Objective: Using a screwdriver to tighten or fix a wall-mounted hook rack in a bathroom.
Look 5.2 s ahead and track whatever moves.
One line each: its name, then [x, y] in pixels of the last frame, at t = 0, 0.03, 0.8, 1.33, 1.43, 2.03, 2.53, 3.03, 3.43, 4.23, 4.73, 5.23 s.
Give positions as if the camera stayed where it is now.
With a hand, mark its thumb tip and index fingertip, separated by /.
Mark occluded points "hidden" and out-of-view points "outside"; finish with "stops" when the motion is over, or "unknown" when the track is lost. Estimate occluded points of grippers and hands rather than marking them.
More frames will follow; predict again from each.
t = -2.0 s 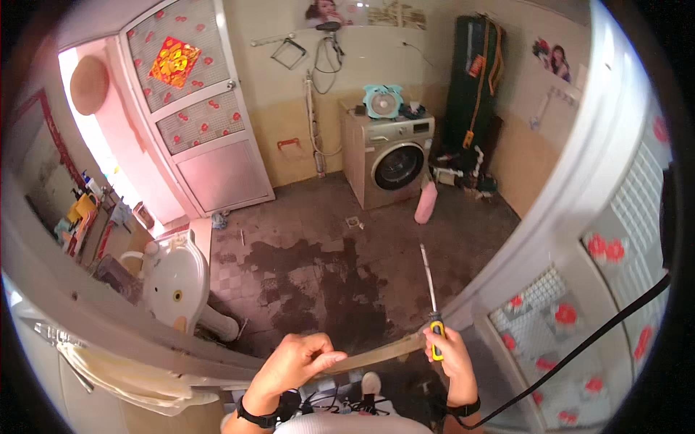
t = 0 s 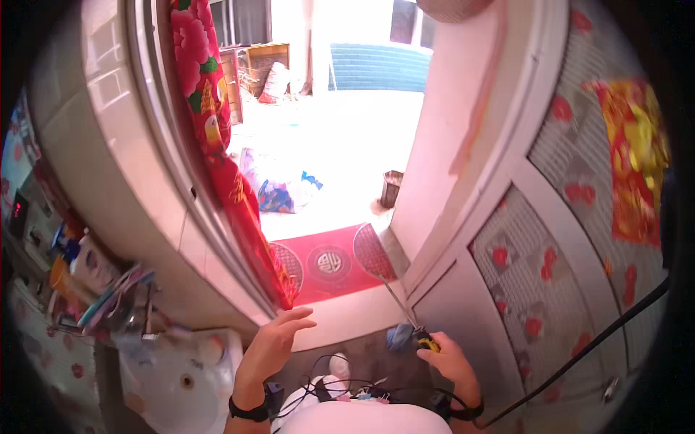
large yellow and black screwdriver: [418, 331] [418, 315] [341, 149] [294, 121] [281, 120] [220, 117] [157, 137] [121, 155] [107, 175] [94, 213] [93, 206] [102, 186]
dark gray mesh sheet: hidden hidden hidden hidden hidden hidden hidden [92, 177] [92, 177] [92, 177] [92, 177] [94, 209]
left hand: [297, 331]/[315, 319] [297, 314]/[314, 301] [299, 146]/[295, 146] [259, 128]/[256, 129] [246, 130]/[243, 131] [195, 121]/[195, 120] [153, 136]/[152, 137] [132, 150]/[131, 151] [131, 145]/[131, 146] [152, 137]/[152, 139] [136, 149]/[134, 151] [103, 219]/[95, 222]
right hand: [422, 347]/[427, 338] [421, 336]/[426, 326] [347, 154]/[348, 156] [300, 119]/[297, 126] [287, 118]/[285, 125] [225, 115]/[224, 119] [164, 130]/[162, 136] [125, 145]/[124, 155] [110, 168]/[106, 179] [97, 206]/[90, 220] [97, 200]/[91, 212] [106, 178]/[101, 188]

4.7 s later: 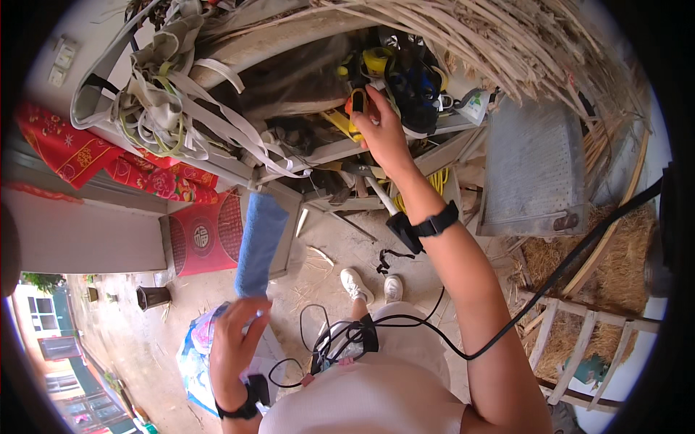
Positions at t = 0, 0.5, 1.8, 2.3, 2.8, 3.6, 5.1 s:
large yellow and black screwdriver: [357, 95] [417, 185] [414, 190] [362, 139] [302, 87] [296, 85] hidden
dark gray mesh sheet: [295, 81] [293, 74] [286, 74] [275, 86] [275, 86] hidden [294, 87]
left hand: [264, 317]/[265, 307] [332, 107]/[320, 78] [266, 73]/[259, 67] [316, 143]/[312, 128] [307, 149]/[286, 127] [305, 112]/[284, 95] [351, 112]/[354, 109]
right hand: [354, 114]/[367, 91] [424, 228]/[427, 186] [422, 238]/[422, 194] [369, 184]/[373, 143] [301, 91]/[311, 72] [333, 55]/[336, 54] [417, 186]/[413, 170]

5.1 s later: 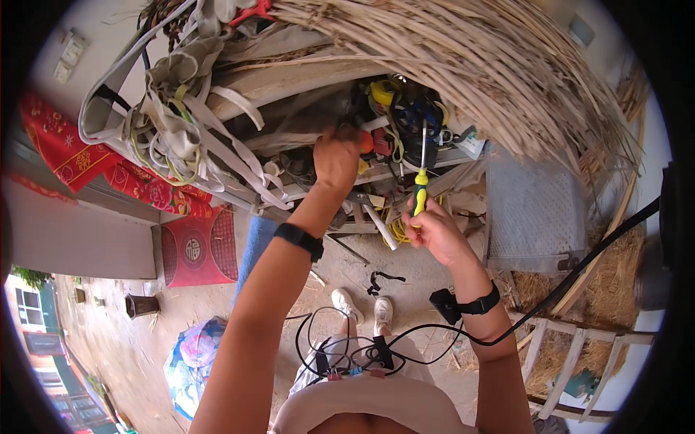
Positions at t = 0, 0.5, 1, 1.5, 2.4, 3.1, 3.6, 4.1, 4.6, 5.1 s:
neon yellow and green screwdriver: [421, 178] [440, 214] [437, 224] [426, 223] [410, 252] [286, 356] [177, 380] [126, 334] [95, 271] [91, 210]
small black screwdriver with yellow collar: hidden hidden hidden [320, 131] [390, 267] [278, 381] [169, 417] [139, 404] [88, 317] [67, 251]
dark gray mesh sheet: [299, 117] [291, 112] [287, 109] [297, 113] [297, 113] hidden hidden hidden hidden hidden
left hand: [352, 143]/[354, 140] [344, 144]/[336, 127] [339, 131]/[332, 116] [323, 129]/[307, 128] [343, 253]/[351, 238] [225, 367]/[233, 353] [154, 412]/[157, 406] [127, 398]/[126, 392] [81, 309]/[83, 303] [63, 243]/[67, 244]
right hand: [413, 219]/[410, 204] [438, 254]/[434, 240] [433, 262]/[429, 250] [414, 256]/[418, 252] [403, 282]/[388, 278] [298, 383]/[298, 376] [181, 394]/[190, 387] [127, 331]/[137, 345] [96, 272]/[101, 277] [92, 213]/[94, 219]

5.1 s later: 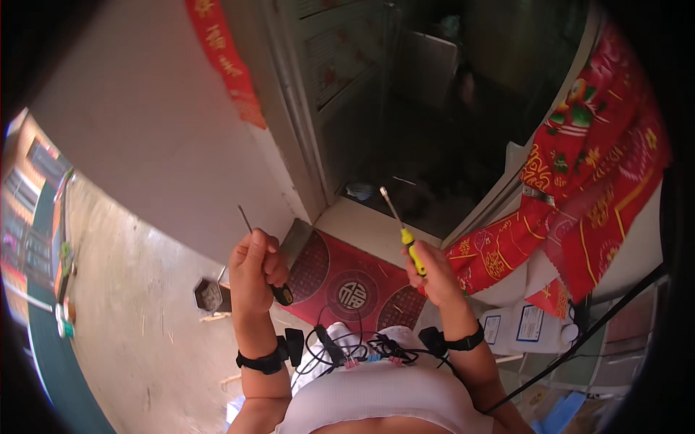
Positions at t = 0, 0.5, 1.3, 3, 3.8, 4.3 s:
neon yellow and green screwdriver: [407, 235] [429, 145] [497, 77] hidden [633, 157] [646, 190]
small black screwdriver with yellow collar: [268, 271] [324, 116] [442, 38] [600, 118] [637, 184] [647, 208]
left hand: [258, 234]/[272, 249] [316, 100]/[325, 108] [443, 31]/[446, 34] [601, 116]/[602, 122] [634, 159]/[634, 161] [647, 193]/[648, 196]
right hand: [414, 248]/[402, 257] [427, 152]/[431, 152] [494, 79]/[496, 80] [600, 117]/[597, 118] [635, 179]/[635, 184] [647, 205]/[646, 209]

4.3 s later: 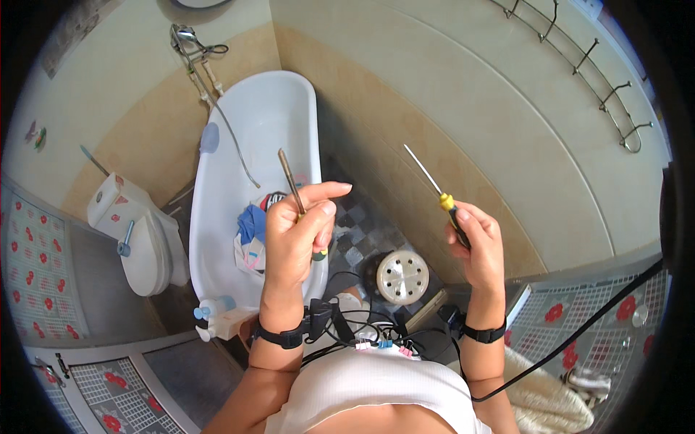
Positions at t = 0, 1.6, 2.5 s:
neon yellow and green screwdriver: [304, 217] [440, 12] [435, 1]
small black screwdriver with yellow collar: [447, 203] [474, 5] outside
left hand: [329, 203]/[342, 191] [449, 6]/[467, 6] outside
right hand: [460, 212]/[445, 206] [468, 12]/[479, 2] outside

